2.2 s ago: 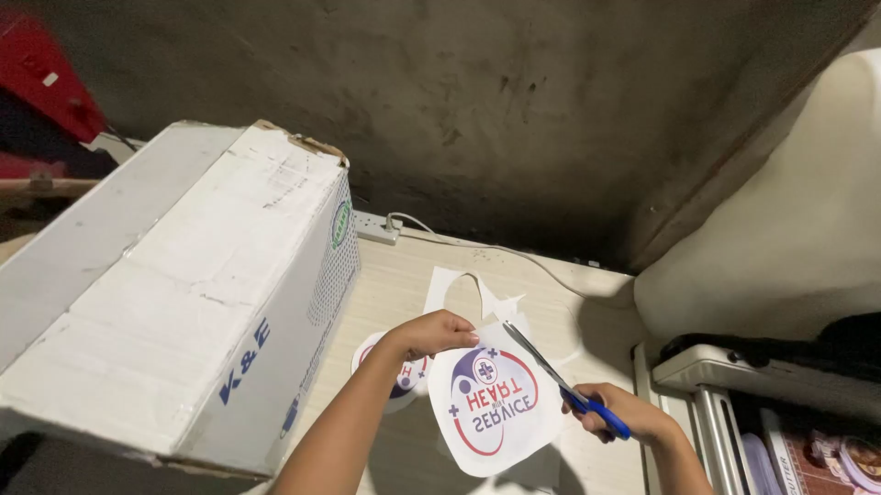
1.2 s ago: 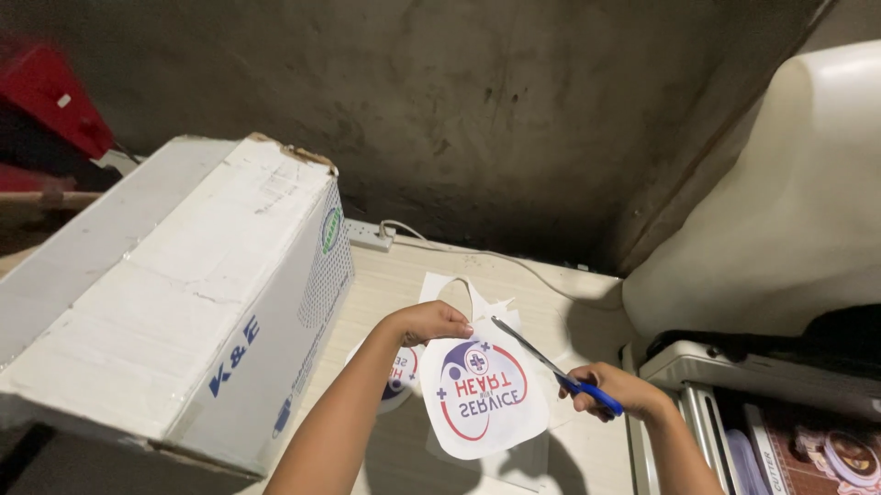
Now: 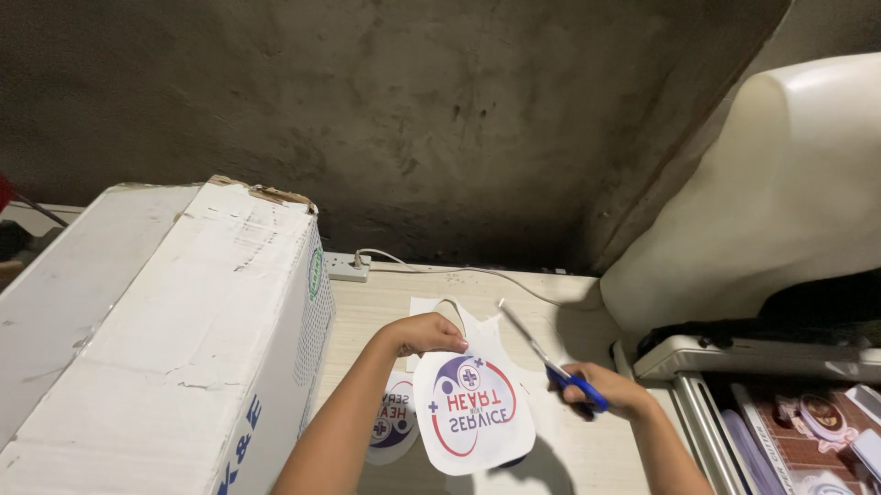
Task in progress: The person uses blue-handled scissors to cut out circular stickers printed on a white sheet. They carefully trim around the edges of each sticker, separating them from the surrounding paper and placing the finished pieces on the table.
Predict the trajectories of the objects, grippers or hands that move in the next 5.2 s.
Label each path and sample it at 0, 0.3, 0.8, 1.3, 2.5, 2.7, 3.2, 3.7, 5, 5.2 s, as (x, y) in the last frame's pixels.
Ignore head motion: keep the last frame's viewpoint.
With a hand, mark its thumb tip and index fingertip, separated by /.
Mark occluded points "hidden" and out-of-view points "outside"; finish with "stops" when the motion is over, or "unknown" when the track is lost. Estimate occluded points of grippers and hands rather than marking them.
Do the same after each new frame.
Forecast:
blue-handled scissors: (553, 364) (531, 359) (569, 347) (536, 375) (533, 391) (535, 392) (536, 392) (534, 388) (534, 384) (535, 380)
rounded Service Heart logo cutout: (472, 404) (485, 416) (487, 362) (460, 355) (455, 342) (456, 343) (460, 355) (458, 352) (464, 345) (470, 350)
left hand: (466, 348)/(458, 358) (484, 354)/(481, 363) (435, 372)/(469, 372) (452, 381)/(458, 381) (445, 366)/(452, 361) (444, 364)/(450, 358) (443, 376)/(449, 368) (442, 371)/(445, 366) (435, 343)/(439, 343) (440, 348)/(445, 348)
right hand: (565, 396)/(551, 390) (509, 388)/(509, 376) (528, 362)/(530, 357) (512, 390)/(514, 384) (538, 426)/(529, 423) (530, 429)/(534, 424) (546, 429)/(529, 421) (532, 429)/(532, 423) (543, 420)/(528, 415) (544, 413)/(531, 412)

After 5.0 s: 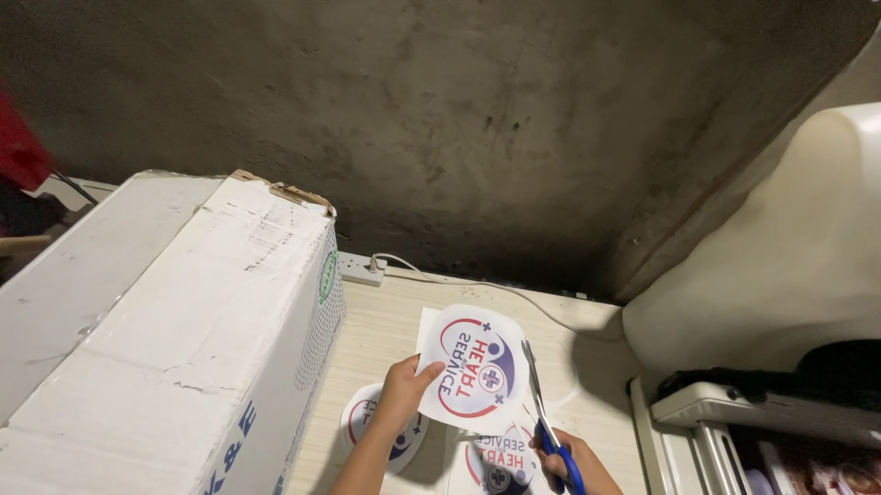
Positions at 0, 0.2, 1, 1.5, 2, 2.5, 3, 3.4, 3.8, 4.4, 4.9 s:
blue-handled scissors: (542, 417) (545, 413) (557, 440) (556, 445) (558, 445) (556, 438) (554, 441) (549, 443) (547, 445) (546, 449) (557, 453)
rounded Service Heart logo cutout: (472, 368) (482, 374) (496, 413) (507, 440) (503, 439) (499, 433) (487, 442) (479, 447) (468, 452) (458, 454) (376, 410)
left hand: (442, 364)/(446, 363) (447, 369)/(452, 370) (446, 378)/(449, 379) (450, 385)/(453, 386) (450, 381)/(452, 381) (452, 378)/(455, 378) (450, 386)/(451, 386) (447, 390)/(450, 391) (443, 390)/(446, 392) (438, 392)/(441, 393) (375, 362)/(382, 362)
right hand: (549, 458)/(534, 448) (551, 452)/(536, 445) (567, 479)/(553, 469) (570, 488)/(550, 477) (565, 478)/(556, 474) (573, 465)/(552, 465) (560, 469)/(553, 469) (560, 474)/(546, 470) (559, 481)/(549, 476) (544, 486)/(548, 485) (535, 469)/(552, 477)

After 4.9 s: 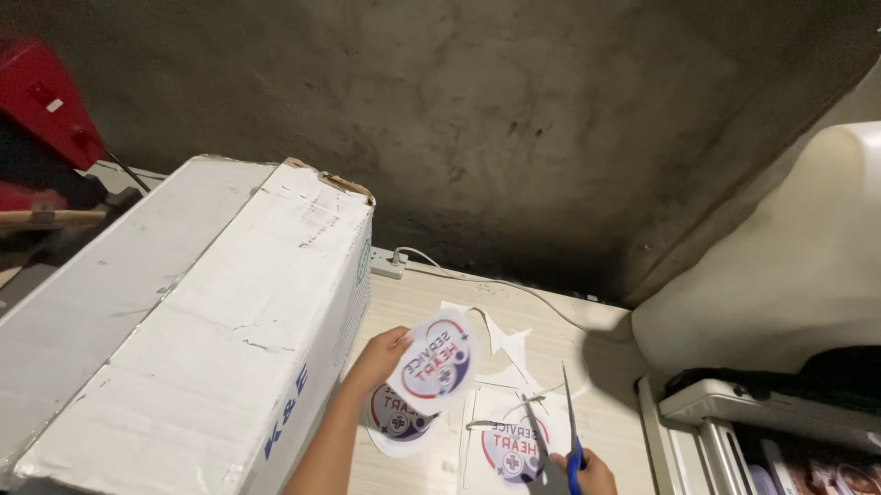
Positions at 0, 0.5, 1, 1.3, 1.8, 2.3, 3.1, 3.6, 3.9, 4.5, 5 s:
blue-handled scissors: (573, 440) (555, 451) (545, 441) (540, 441) (638, 410) (802, 472) outside outside outside outside outside
rounded Service Heart logo cutout: (434, 362) (407, 399) (419, 409) stops
left hand: (410, 339)/(415, 340) (404, 369)/(408, 371) (416, 391)/(416, 354) (444, 438)/(442, 395) (551, 467)/(547, 422) outside/(688, 481) outside outside outside outside outside/(773, 494)
right hand: (551, 454)/(567, 463) (535, 466)/(557, 468) (531, 465)/(558, 467) (530, 464)/(552, 461) (613, 426)/(638, 437) (766, 480)/outside outside outside outside outside outside

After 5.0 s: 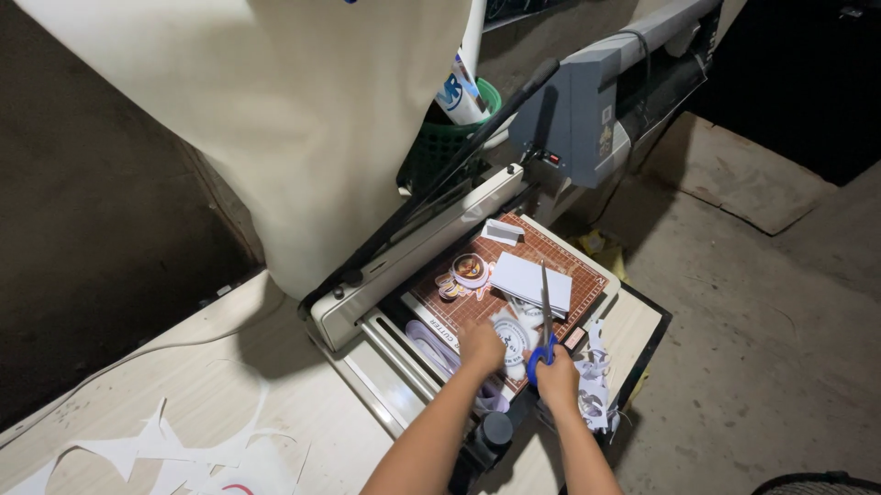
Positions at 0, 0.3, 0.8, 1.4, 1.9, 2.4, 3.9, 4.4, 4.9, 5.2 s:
blue-handled scissors: (546, 327) (548, 326) (555, 338) (576, 345) (443, 386) (356, 480) outside outside outside outside
square Service Heart logo sheet: (237, 490) (237, 490) (237, 490) (237, 490) (237, 490) (237, 490) (237, 490) (237, 490) outside outside
stack of small round blue seal stickers: (509, 340) (517, 336) (514, 340) (532, 351) (387, 425) outside (354, 476) stops
left hand: (492, 340)/(487, 325) (503, 329)/(489, 317) (510, 346)/(510, 315) (505, 356)/(513, 337) (390, 412)/(379, 396) (346, 491)/(326, 474) outside outside outside outside
right hand: (525, 350)/(544, 358) (525, 350)/(544, 359) (526, 355)/(544, 358) (548, 358)/(563, 344) (438, 409)/(443, 388) outside/(372, 482) outside outside outside outside

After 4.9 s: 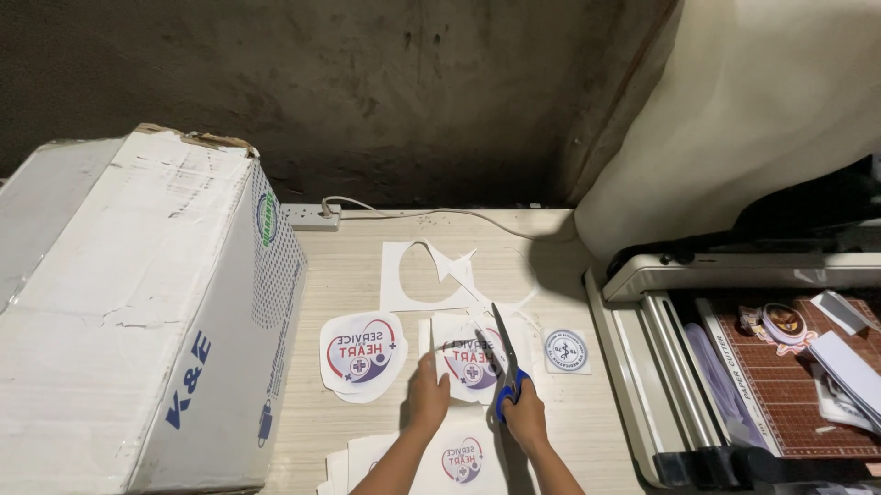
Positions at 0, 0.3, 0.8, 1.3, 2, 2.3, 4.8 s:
blue-handled scissors: (509, 366) (513, 369) (521, 354) (483, 350) (490, 344) (501, 337) (525, 319)
square Service Heart logo sheet: (471, 357) (473, 351) (416, 292) (429, 274) (432, 275) (445, 280) (439, 292)
left hand: (443, 376)/(427, 359) (441, 372)/(434, 349) (381, 329)/(377, 314) (392, 314)/(397, 305) (396, 313)/(401, 304) (403, 315)/(405, 305) (376, 298)/(380, 289)
right hand: (506, 398)/(515, 388) (510, 398)/(518, 380) (503, 371)/(515, 367) (481, 376)/(468, 378) (480, 370)/(483, 378) (502, 363)/(491, 367) (526, 339)/(533, 343)

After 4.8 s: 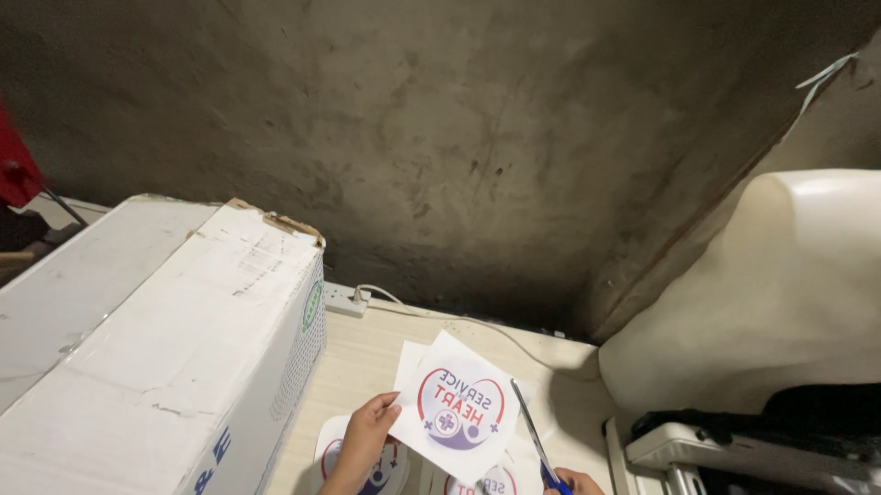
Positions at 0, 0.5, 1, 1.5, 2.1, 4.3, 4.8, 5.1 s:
blue-handled scissors: (544, 458) (548, 455) (564, 474) (571, 466) (563, 467) hidden hidden hidden
square Service Heart logo sheet: (460, 408) (467, 412) (465, 417) (482, 414) (489, 427) (476, 397) (477, 399) (471, 393)
left hand: (399, 408)/(404, 397) (407, 405)/(413, 396) (405, 394)/(412, 388) (424, 386)/(430, 379) (431, 389)/(442, 376) (456, 425)/(461, 416) (451, 426)/(454, 421) (437, 409)/(440, 406)
right hand: (543, 484)/(548, 488) (562, 492)/outside outside outside outside unknown

